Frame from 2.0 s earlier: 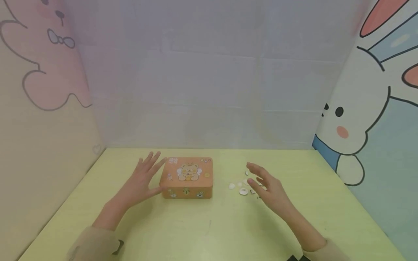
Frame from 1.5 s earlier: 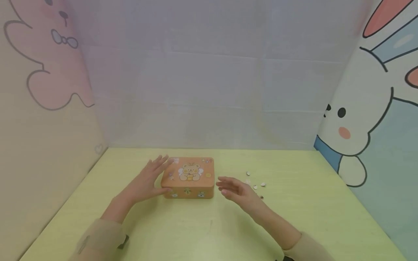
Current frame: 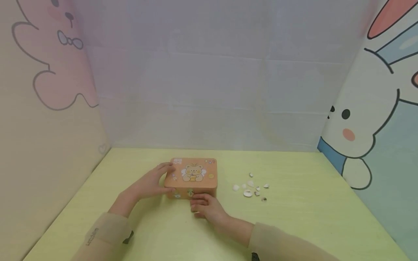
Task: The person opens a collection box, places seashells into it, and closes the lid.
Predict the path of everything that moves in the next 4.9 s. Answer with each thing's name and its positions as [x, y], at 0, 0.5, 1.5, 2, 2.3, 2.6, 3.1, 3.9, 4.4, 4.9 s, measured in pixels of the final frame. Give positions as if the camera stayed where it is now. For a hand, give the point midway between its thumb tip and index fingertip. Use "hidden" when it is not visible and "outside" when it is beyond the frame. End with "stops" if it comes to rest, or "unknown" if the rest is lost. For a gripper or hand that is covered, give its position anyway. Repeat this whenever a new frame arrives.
left hand: [174, 179] [174, 178] [173, 177] [174, 173] [173, 169] [172, 167] [172, 160] [169, 147] [170, 141] [170, 139]
right hand: [191, 202] [189, 199] [189, 193] [189, 185] [189, 180] [190, 178] [197, 181] [220, 172] [218, 170] [213, 171]

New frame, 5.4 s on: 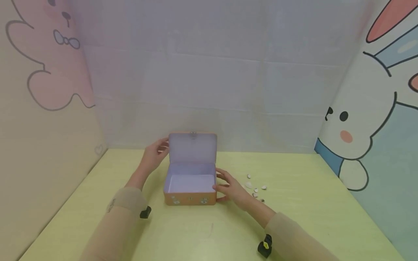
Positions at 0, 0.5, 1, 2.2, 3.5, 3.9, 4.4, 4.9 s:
left hand: [168, 144] [172, 150] [175, 156] [177, 161] [172, 172] stops
right hand: [212, 177] [214, 180] [214, 182] [215, 183] [252, 177] [258, 180] [263, 184] [263, 186]

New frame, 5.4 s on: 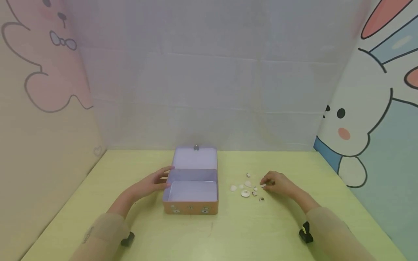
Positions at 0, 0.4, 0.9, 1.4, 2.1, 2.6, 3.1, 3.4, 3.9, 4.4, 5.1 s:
small white seashell: [263, 185] [263, 185] [262, 183] [256, 178] [243, 177] [229, 179] [217, 183] [213, 183] [209, 183] [208, 196] [208, 196]
right hand: [261, 186] [261, 186] [260, 184] [254, 179] [240, 178] [227, 180] [214, 184] [210, 184] [207, 184] [211, 181] [235, 180]

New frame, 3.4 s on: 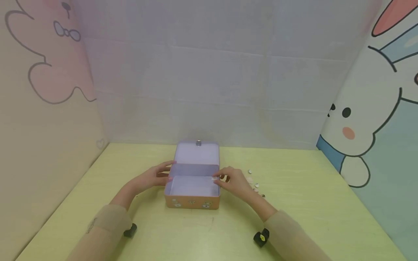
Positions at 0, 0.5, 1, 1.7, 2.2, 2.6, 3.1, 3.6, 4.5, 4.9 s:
small white seashell: [215, 178] [212, 178] [210, 191] stops
right hand: [212, 180] [209, 180] [214, 177] [237, 176] [252, 184] [257, 192] [261, 196] [260, 196] [262, 195] [262, 190]

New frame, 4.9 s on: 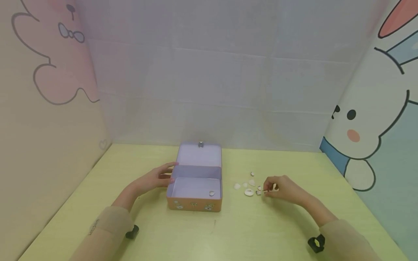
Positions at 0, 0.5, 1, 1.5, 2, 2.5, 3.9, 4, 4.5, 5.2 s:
small dark patterned seashell: [265, 192] [262, 184] [257, 179] [247, 177] [232, 174] [221, 178] [217, 187] stops
right hand: [264, 193] [260, 186] [255, 180] [245, 178] [229, 174] [218, 178] [220, 176] [222, 176] [237, 175] [254, 184]

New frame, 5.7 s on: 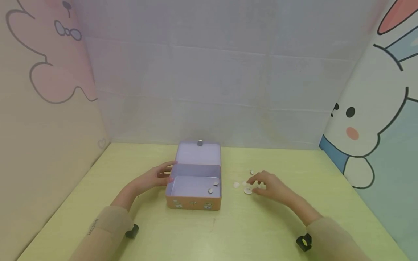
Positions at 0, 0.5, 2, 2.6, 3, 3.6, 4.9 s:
large white oval seashell: [248, 191] [248, 190] [248, 191] [245, 185] [238, 182] [225, 183] hidden
right hand: [250, 187] [248, 189] [246, 192] [243, 186] [236, 183] [223, 184] [210, 180]

